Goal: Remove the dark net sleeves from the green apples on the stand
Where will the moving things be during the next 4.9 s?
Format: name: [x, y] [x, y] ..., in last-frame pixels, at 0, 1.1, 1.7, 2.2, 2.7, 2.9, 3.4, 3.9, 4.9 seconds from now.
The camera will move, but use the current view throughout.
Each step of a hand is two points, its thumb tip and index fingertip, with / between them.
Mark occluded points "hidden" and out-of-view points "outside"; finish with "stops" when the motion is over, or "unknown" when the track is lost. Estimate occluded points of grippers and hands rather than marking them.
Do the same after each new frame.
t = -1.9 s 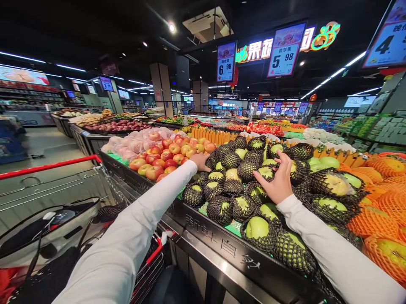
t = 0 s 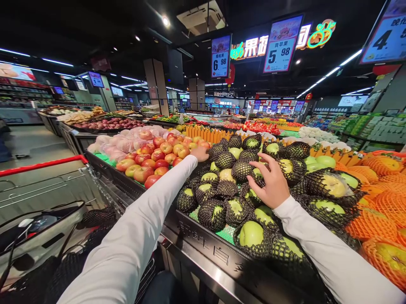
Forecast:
green apple: [235, 153] [235, 153] [235, 153] [235, 153] [235, 153] [235, 153] [239, 154] [230, 138] [240, 188]
left hand: [213, 154]/[210, 153] [217, 143]/[212, 144] unknown
right hand: [250, 176]/[250, 164] [250, 176]/[249, 167] [250, 176]/[249, 169] [250, 176]/[249, 169] [253, 174]/[252, 165] [253, 174]/[253, 164] [253, 174]/[253, 166] [252, 175]/[253, 164] [236, 194]/[238, 178]

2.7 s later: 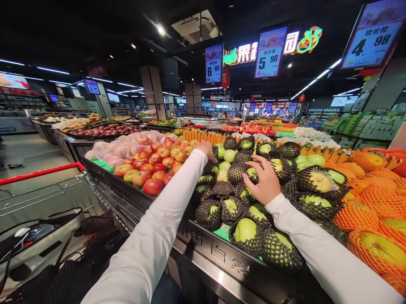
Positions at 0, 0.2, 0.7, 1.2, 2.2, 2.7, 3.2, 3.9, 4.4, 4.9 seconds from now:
green apple: [230, 156] [230, 156] [233, 155] [223, 140] [233, 186] stops
black foam net sleeve: hidden hidden hidden hidden hidden hidden [94, 251] hidden hidden [153, 131]
right hand: [245, 173]/[245, 164] [246, 173]/[245, 164] [246, 173]/[245, 166] [245, 174]/[246, 164] [232, 193]/[233, 178] [238, 195]/[233, 174] [234, 196]/[234, 177] [234, 195]/[235, 176] [232, 194]/[234, 176] [229, 196]/[234, 175]

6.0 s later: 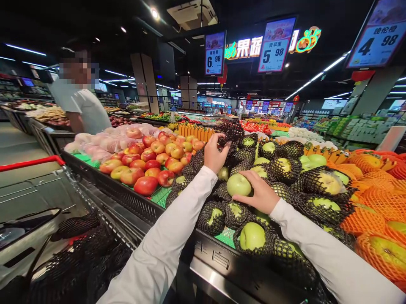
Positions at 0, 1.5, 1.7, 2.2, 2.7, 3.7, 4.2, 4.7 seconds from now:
green apple: [239, 187] [240, 185] [240, 185] [240, 185] [239, 185] [238, 185] [239, 185] [246, 182]
black foam net sleeve: [229, 133] [246, 164] [245, 171] [243, 181] [240, 185] [236, 187] [237, 187] [243, 182]
left hand: [228, 142]/[225, 137] [237, 149]/[237, 152] [245, 163]/[239, 164] [241, 170]/[232, 171] [238, 172]/[231, 174] [225, 176]/[226, 178] [223, 178]/[230, 181] [251, 166]/[247, 166]
right hand: [233, 196]/[238, 174] [250, 174]/[257, 169] [256, 168]/[254, 167] [251, 174]/[256, 173] [257, 183]/[251, 180] [238, 194]/[230, 191] [234, 195]/[236, 172] [236, 191]/[248, 160]

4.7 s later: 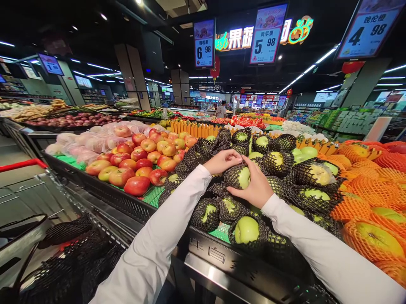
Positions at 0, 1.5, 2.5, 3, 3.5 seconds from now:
green apple: [239, 177] [254, 162] [240, 187] [241, 187] [249, 192]
black foam net sleeve: [237, 177] [252, 161] [238, 188] [239, 188] [253, 196]
black foam net sleeve: [234, 155] [234, 155] [234, 155] [234, 155] [235, 164]
left hand: [244, 161]/[241, 161] [248, 160]/[242, 168] [226, 178]/[217, 159] [226, 181]/[222, 161] [228, 175]/[220, 159]
right hand: [230, 186]/[241, 155] [241, 168]/[266, 151] [230, 191]/[235, 177] [229, 187]/[235, 175] [236, 174]/[242, 160]

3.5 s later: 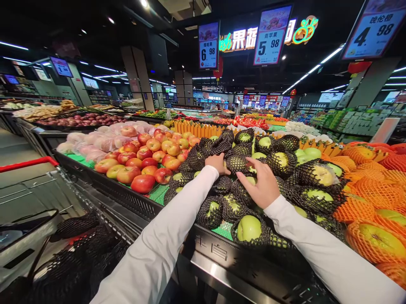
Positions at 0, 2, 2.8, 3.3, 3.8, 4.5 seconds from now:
black foam net sleeve: [238, 164] [261, 150] [264, 150] [262, 152] [262, 157] [253, 154]
yellowish apple in clear wrap: hidden [232, 155] [243, 165] [243, 159] [244, 155] [242, 152]
left hand: [231, 175]/[223, 159] [228, 139]/[234, 141] [239, 163]/[252, 156] [243, 155]/[244, 151] [256, 163]/[242, 145] [251, 166]/[240, 140]
right hand: [239, 173]/[245, 160] [275, 163]/[268, 160] [264, 168]/[263, 155] [266, 167]/[262, 152] [259, 167]/[252, 152] [257, 171]/[252, 154]

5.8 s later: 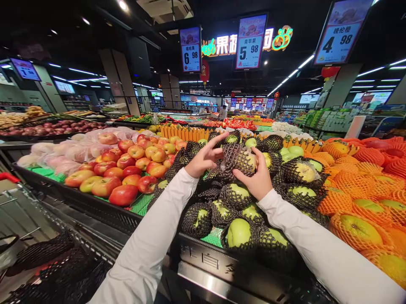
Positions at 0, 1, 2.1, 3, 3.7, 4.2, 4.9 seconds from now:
black foam net sleeve: [237, 160] [238, 163] [236, 166] [249, 161] [192, 134] [210, 157] [210, 159]
yellowish apple in clear wrap: [241, 161] [241, 163] [238, 166] [249, 161] [192, 134] [210, 157] [210, 159]
left hand: [223, 166]/[231, 135] [222, 154]/[225, 137] [231, 156]/[230, 158] [230, 160]/[239, 151] [205, 140]/[182, 123] [215, 169]/[211, 149] [224, 160]/[210, 156]
right hand: [233, 170]/[249, 149] [234, 171]/[248, 151] [228, 174]/[241, 154] [234, 170]/[258, 147] [237, 166]/[256, 143] [246, 163]/[260, 144] [244, 164]/[257, 145]

